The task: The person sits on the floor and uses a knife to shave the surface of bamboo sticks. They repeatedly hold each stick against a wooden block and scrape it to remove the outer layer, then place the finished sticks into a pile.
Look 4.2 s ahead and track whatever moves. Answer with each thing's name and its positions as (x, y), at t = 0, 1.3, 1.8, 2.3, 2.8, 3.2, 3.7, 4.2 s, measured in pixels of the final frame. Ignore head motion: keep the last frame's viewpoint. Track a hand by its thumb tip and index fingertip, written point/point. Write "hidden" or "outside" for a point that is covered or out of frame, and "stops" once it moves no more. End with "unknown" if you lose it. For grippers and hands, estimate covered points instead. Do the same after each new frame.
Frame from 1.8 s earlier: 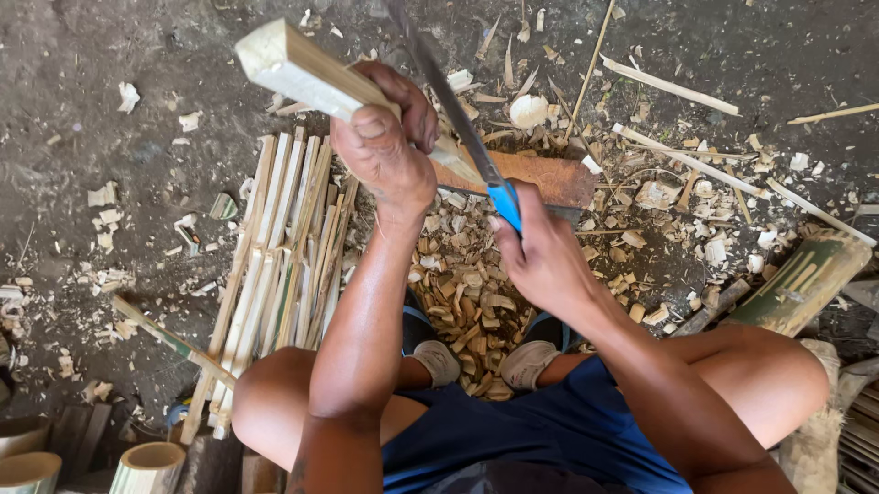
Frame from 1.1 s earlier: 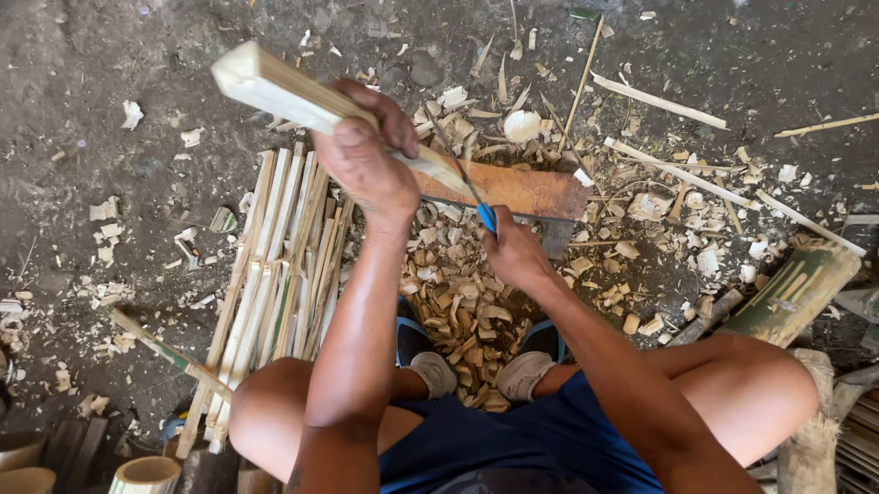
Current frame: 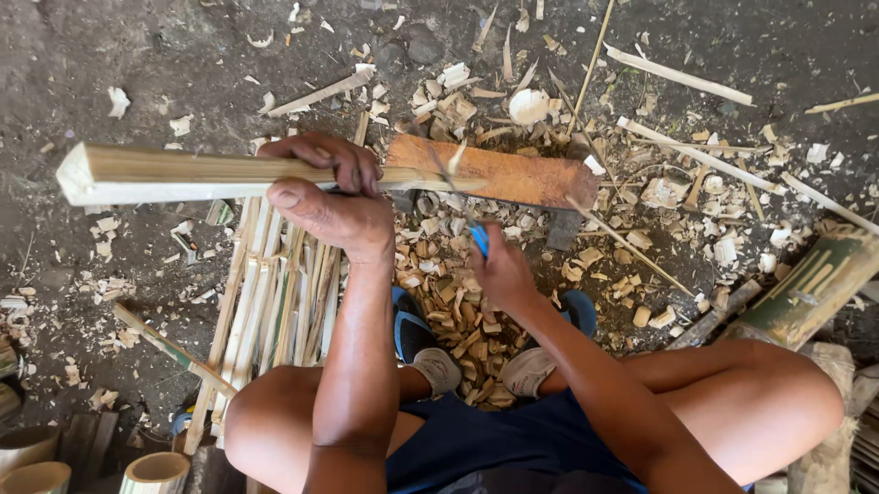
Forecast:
long knife with blue handle: (459, 200) (496, 203) (496, 206) (452, 133) (489, 143) (471, 151) (439, 140) (440, 163)
bamboo stick with green patches: (295, 174) (263, 169) (248, 168) (340, 131) (351, 136) (385, 119) (359, 115) (330, 125)
left hand: (283, 187)/(323, 160) (209, 173)/(258, 148) (213, 184)/(249, 144) (344, 136)/(370, 110) (365, 149)/(391, 123) (397, 129)/(408, 102) (375, 115)/(395, 103) (357, 151)/(382, 140)
right hand: (482, 243)/(485, 235) (499, 237)/(506, 231) (506, 244)/(516, 237) (499, 244)/(502, 220) (495, 224)/(505, 206) (494, 216)/(495, 201) (484, 225)/(491, 202) (475, 237)/(480, 221)

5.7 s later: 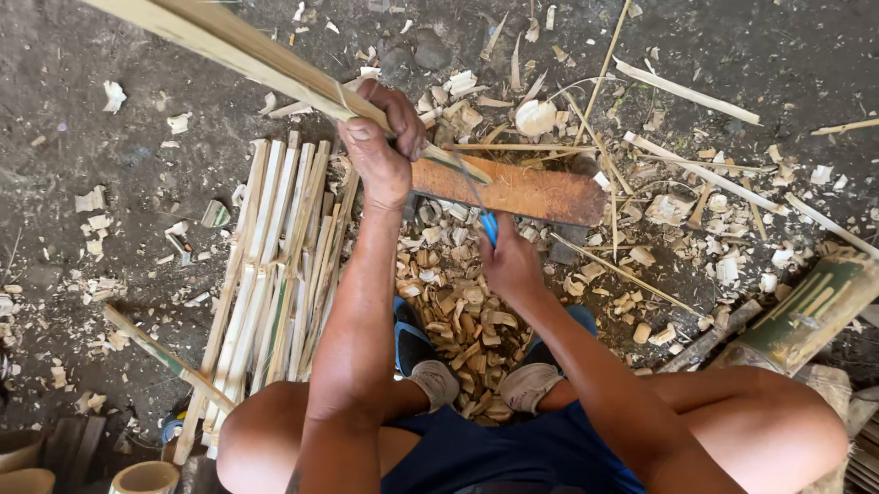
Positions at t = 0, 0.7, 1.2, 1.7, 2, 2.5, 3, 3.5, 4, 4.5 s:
long knife with blue handle: (475, 195) (520, 208) (532, 218) (505, 158) (543, 140) (513, 193) (520, 201) (493, 172) (528, 215) (500, 164)
bamboo stick with green patches: (316, 91) (429, 87) (429, 90) (422, 112) (463, 103) (443, 98) (469, 92) (393, 136) stops
left hand: (354, 126)/(393, 121) (394, 63)/(387, 24) (470, 114)/(459, 87) (471, 95)/(438, 73) (499, 88)/(471, 77) (483, 85)/(455, 72) (500, 81)/(482, 75) (402, 192)/(431, 97) (417, 153)/(429, 126) (426, 164)/(449, 144)
right hand: (486, 242)/(492, 231) (525, 257)/(532, 261) (531, 264)/(538, 266) (530, 239)/(531, 217) (547, 226)/(554, 214) (533, 230)/(539, 221) (535, 237)/(542, 228) (505, 250)/(507, 244) (533, 258)/(544, 248) (512, 254)/(517, 237)

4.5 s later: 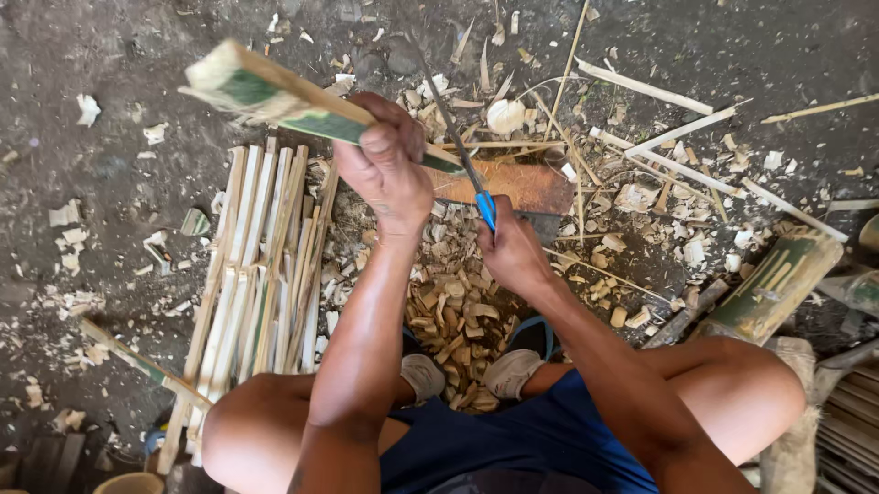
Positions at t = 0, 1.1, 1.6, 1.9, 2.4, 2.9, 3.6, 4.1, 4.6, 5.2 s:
long knife with blue handle: (460, 151) (481, 190) (490, 188) (494, 199) (450, 166) (488, 181) (494, 191) (500, 193) (479, 180) (494, 197)
bamboo stick with green patches: (343, 121) (289, 115) (263, 136) (283, 119) (329, 141) (332, 100) (288, 108) (285, 112) (288, 86) (305, 72)
left hand: (375, 143)/(399, 127) (308, 157)/(347, 141) (275, 161)/(316, 143) (307, 143)/(304, 103) (337, 178)/(364, 148) (341, 137)/(375, 125) (321, 136)/(352, 127) (349, 120)/(365, 123) (374, 100)/(375, 125) (416, 133)/(403, 109)
right hand: (480, 236)/(483, 220) (490, 234)/(496, 227) (492, 238)/(503, 220) (504, 245)/(513, 242) (459, 225)/(468, 214) (495, 231)/(500, 223) (497, 225)/(505, 216) (498, 223)/(511, 202) (495, 220)/(505, 212) (505, 252)/(515, 255)

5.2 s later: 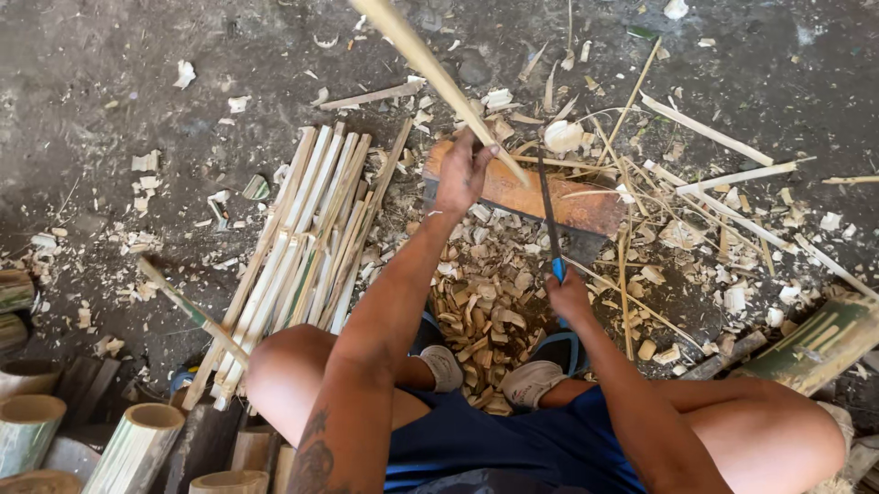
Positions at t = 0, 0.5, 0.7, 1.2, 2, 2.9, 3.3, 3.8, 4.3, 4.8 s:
long knife with blue handle: (549, 222) (465, 218) (381, 252) (334, 295) (307, 311) (322, 290) (344, 268) (369, 236) (530, 194) (543, 172)
bamboo stick with green patches: (433, 71) (334, 138) (305, 229) (254, 303) (223, 317) (193, 331) stops
pale split bamboo stick: hidden hidden hidden hidden hidden hidden (286, 263) (170, 258) (424, 119) (490, 115)
left hand: (497, 145)/(490, 123) (331, 155)/(324, 151) (308, 255)/(300, 257) (249, 323)/(241, 327) (250, 364)/(217, 375) (225, 381)/(189, 363) (278, 305)/(279, 297) (123, 226)/(85, 220) (377, 39)/(371, 66) (496, 45)/(474, 14)
right hand: (550, 276)/(558, 281) (491, 274)/(496, 268) (432, 295)/(445, 290) (386, 319)/(399, 313) (354, 340)/(365, 328) (370, 319)/(375, 310) (392, 310)/(403, 302) (412, 295)/(421, 289) (529, 275)/(536, 268) (569, 274)/(573, 251)

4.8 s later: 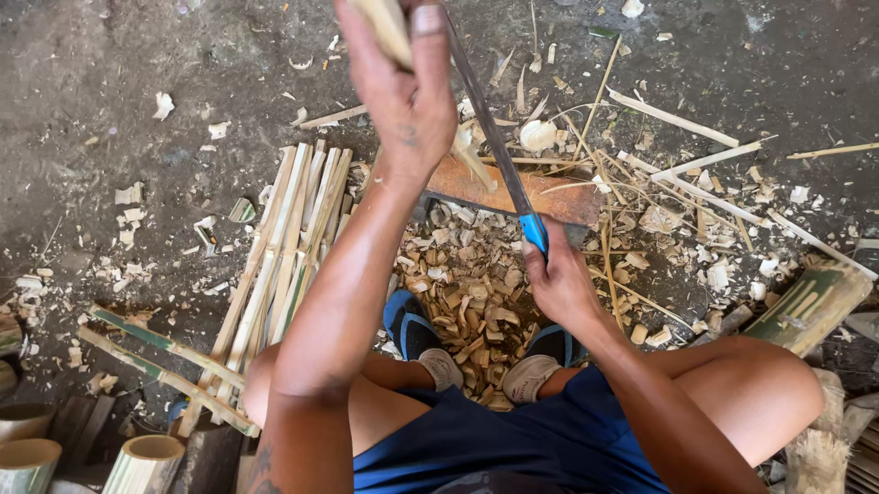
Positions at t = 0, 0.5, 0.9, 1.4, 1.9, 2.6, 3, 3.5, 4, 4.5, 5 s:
long knife with blue handle: (500, 154) (521, 158) (530, 185) (513, 179) (503, 176) (527, 126) (504, 190) (504, 198) (533, 163) (588, 160) (516, 139)
pale split bamboo stick: (433, 96) (454, 77) (517, 73) (490, 54) (445, 68) (475, 64) (479, 60) (477, 63) (489, 66) (443, 84) (404, 137)
left hand: (421, 20)/outside (489, 46)/(457, 32) (551, 42)/(505, 18) (519, 36)/(490, 17) (465, 52)/(455, 52) (496, 39)/(471, 30) (497, 31)/(478, 21) (499, 40)/(480, 28) (516, 45)/(490, 31) (467, 64)/(464, 33) (415, 149)/(442, 124)
right hand: (535, 253)/(538, 229) (537, 219)/(542, 198) (537, 214)/(543, 201) (521, 217)/(529, 207) (515, 212)/(524, 210) (528, 191)/(530, 188) (511, 219)/(516, 223) (508, 228)/(517, 228) (531, 211)/(537, 206) (572, 235)/(575, 237) (543, 243)/(549, 211)

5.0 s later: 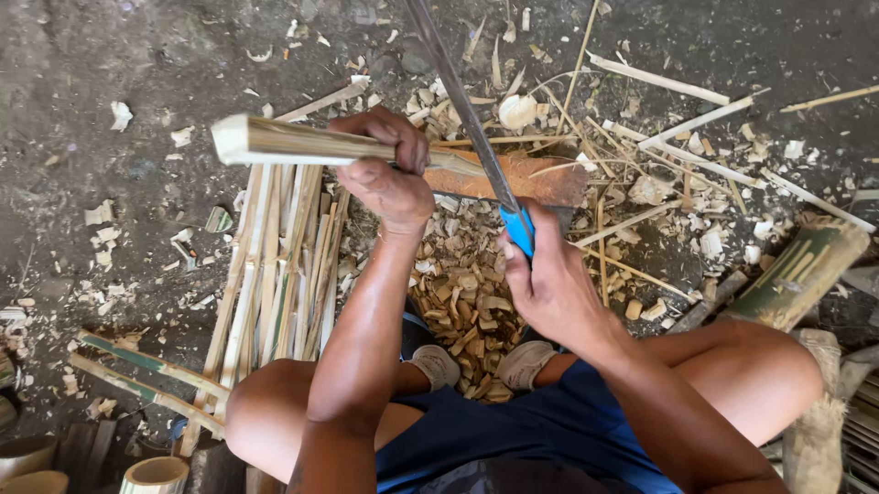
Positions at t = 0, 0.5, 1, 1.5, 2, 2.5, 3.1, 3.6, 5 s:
long knife with blue handle: (477, 137) (481, 166) (475, 150) (479, 193) (505, 190) (462, 171) (503, 185) (488, 193) (437, 139)
pale split bamboo stick: (350, 150) (402, 159) (387, 172) (369, 172) (344, 160) (343, 140) (327, 129) (301, 107) (356, 132)
left hand: (359, 168)/(390, 133) (409, 176)/(433, 137) (404, 187)/(427, 145) (385, 171)/(401, 145) (367, 158)/(389, 134) (358, 145)/(381, 118) (335, 133)/(362, 109) (334, 128)/(361, 110) (390, 134)/(388, 109)
right hand: (513, 246)/(517, 212) (507, 227)/(512, 212) (502, 232)/(506, 212) (497, 214)/(505, 205) (498, 225)/(506, 214) (480, 231)/(485, 217) (505, 228)/(513, 223) (506, 230)/(518, 215) (497, 231)/(494, 217)

